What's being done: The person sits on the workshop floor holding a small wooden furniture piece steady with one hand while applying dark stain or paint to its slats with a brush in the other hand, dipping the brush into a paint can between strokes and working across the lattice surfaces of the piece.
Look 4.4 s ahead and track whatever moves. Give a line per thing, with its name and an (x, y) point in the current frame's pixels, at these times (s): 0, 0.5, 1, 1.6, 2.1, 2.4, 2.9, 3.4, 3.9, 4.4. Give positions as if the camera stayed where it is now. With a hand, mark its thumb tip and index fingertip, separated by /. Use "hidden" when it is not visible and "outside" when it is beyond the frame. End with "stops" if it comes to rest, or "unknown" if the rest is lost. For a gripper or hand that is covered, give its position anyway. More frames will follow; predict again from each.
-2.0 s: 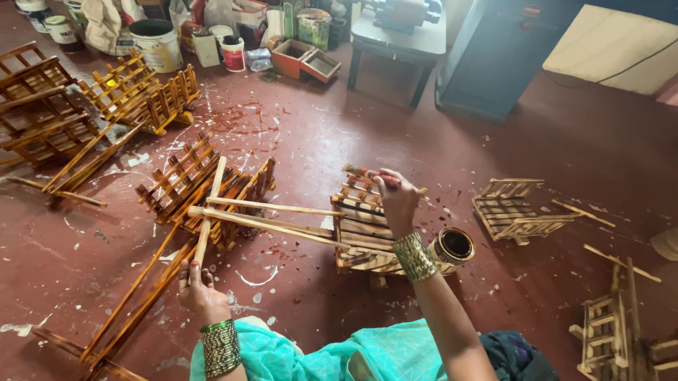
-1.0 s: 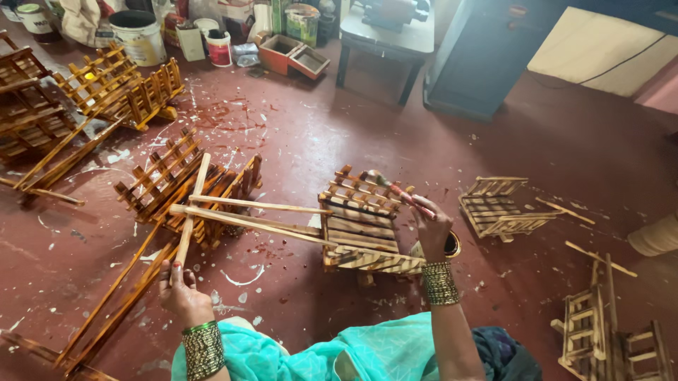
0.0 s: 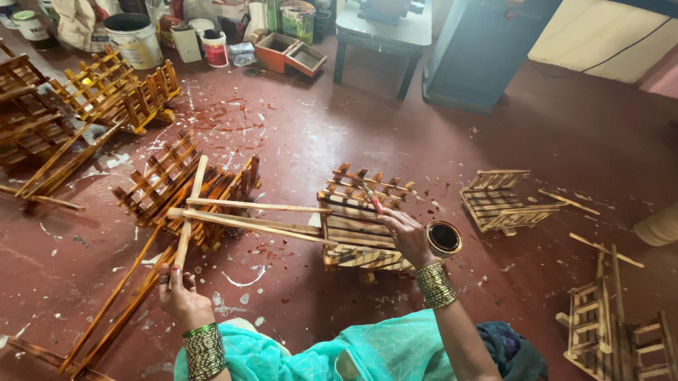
red-handled paintbrush: (376, 203) (371, 207) (399, 194) (414, 199) (397, 208) (389, 209) (390, 207) (404, 195) (409, 195) (410, 197)
right hand: (388, 226)/(380, 217) (385, 234)/(376, 222) (412, 208)/(415, 201) (430, 208)/(434, 204) (413, 222)/(414, 211) (398, 222)/(397, 212) (398, 223)/(397, 217) (417, 212)/(417, 200) (425, 213)/(424, 201) (428, 213)/(431, 202)

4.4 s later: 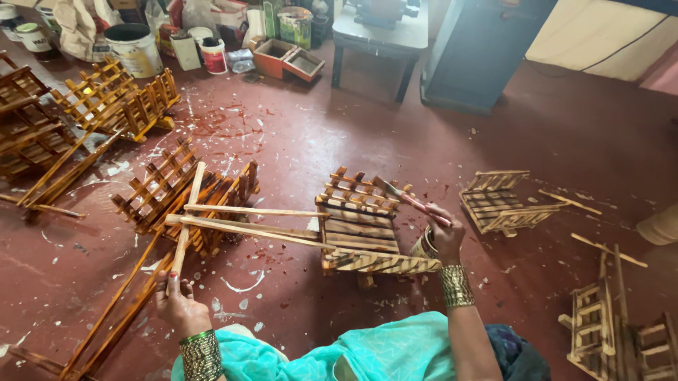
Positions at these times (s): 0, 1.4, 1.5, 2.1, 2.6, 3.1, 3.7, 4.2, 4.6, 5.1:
red-handled paintbrush: (409, 200) (399, 205) (401, 205) (346, 203) (367, 207) (385, 207) (381, 200) (378, 202) (381, 210) (363, 202)
right hand: (427, 216)/(429, 205) (405, 210)/(407, 202) (415, 213)/(417, 205) (354, 217)/(346, 209) (378, 223)/(371, 215) (393, 216)/(393, 204) (388, 206)/(393, 202) (388, 209)/(392, 206) (387, 212)/(389, 210) (372, 209)/(376, 204)

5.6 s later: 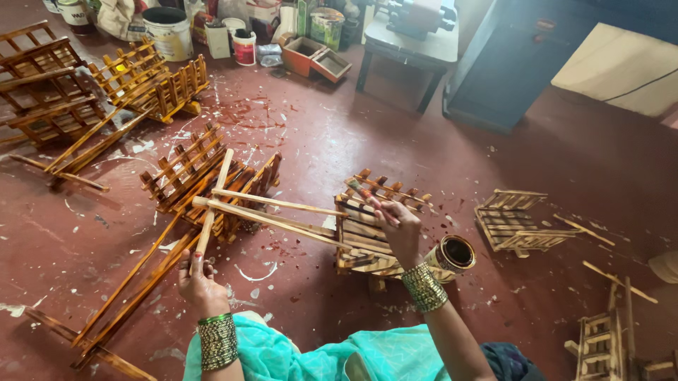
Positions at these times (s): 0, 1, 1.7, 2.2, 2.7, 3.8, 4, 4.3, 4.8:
red-handled paintbrush: (373, 201) (350, 210) (347, 204) (392, 207) (405, 213) (418, 217) (417, 219) (427, 216) (428, 217)
right hand: (379, 212)/(383, 205) (346, 238)/(343, 231) (351, 232)/(348, 223) (398, 212)/(402, 207) (415, 220)/(418, 215) (429, 223)/(432, 221) (427, 223)/(431, 220) (434, 222)/(439, 220) (435, 221)/(440, 219)

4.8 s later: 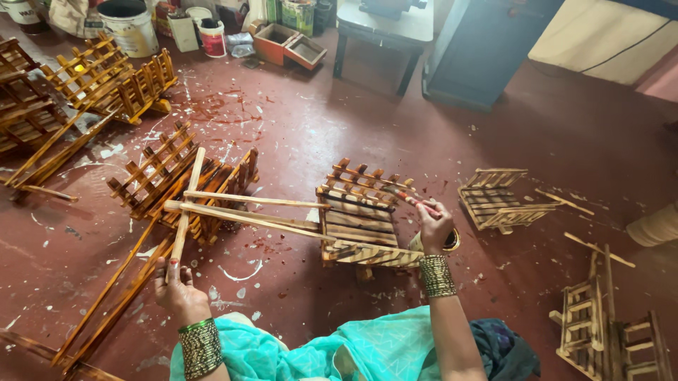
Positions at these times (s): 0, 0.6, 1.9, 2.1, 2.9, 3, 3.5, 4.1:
red-handled paintbrush: (412, 201) (409, 207) (401, 203) (415, 203) (400, 164) (414, 168) (427, 194) (429, 195)
right hand: (420, 205)/(424, 202) (417, 210)/(423, 206) (414, 218)/(415, 206) (417, 208)/(421, 198) (416, 161)/(419, 158) (429, 169)/(432, 165) (439, 198)/(442, 194) (440, 198)/(445, 197)

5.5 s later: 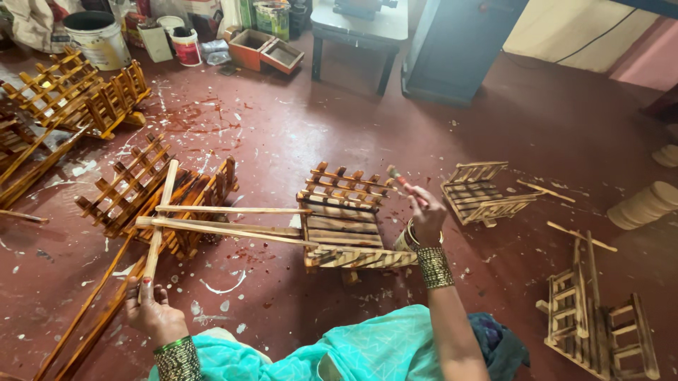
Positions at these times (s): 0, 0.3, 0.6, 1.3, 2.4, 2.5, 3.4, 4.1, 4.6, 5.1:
red-handled paintbrush: (408, 187) (409, 191) (406, 192) (398, 189) (428, 191) (428, 189) (428, 189) (410, 197) (407, 202) (451, 225)
right hand: (411, 196)/(414, 188) (410, 200)/(411, 189) (408, 200)/(410, 191) (401, 198)/(401, 189) (446, 188)/(445, 195) (446, 187)/(446, 193) (444, 188)/(445, 191) (418, 198)/(424, 195) (404, 200)/(410, 195) (455, 226)/(458, 219)

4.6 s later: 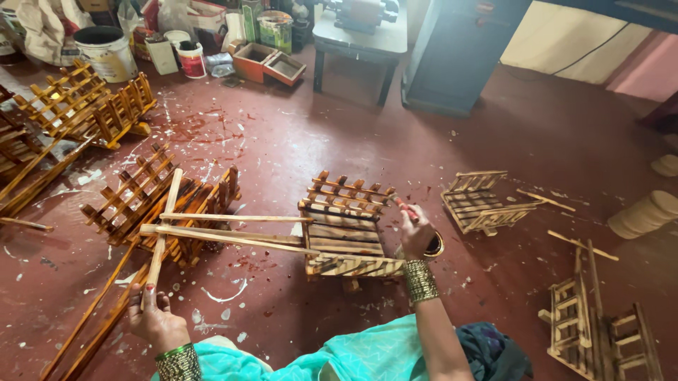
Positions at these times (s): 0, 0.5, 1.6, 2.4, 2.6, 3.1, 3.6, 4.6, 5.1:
red-handled paintbrush: (408, 211) (451, 234) (442, 246) (438, 244) (438, 247) (447, 246) (461, 248) (444, 249) (458, 250)
left hand: (147, 285)/(136, 286) (143, 284)/(135, 284) (146, 282)/(133, 283) (136, 288)/(124, 289) stops
right hand: (404, 208)/(411, 203) (456, 235)/(458, 228) (440, 240)/(450, 246) (435, 242)/(444, 234) (430, 243)/(437, 241) (456, 246)/(461, 243) (469, 252)/(475, 247) (451, 250)/(456, 244) (470, 255)/(476, 249)

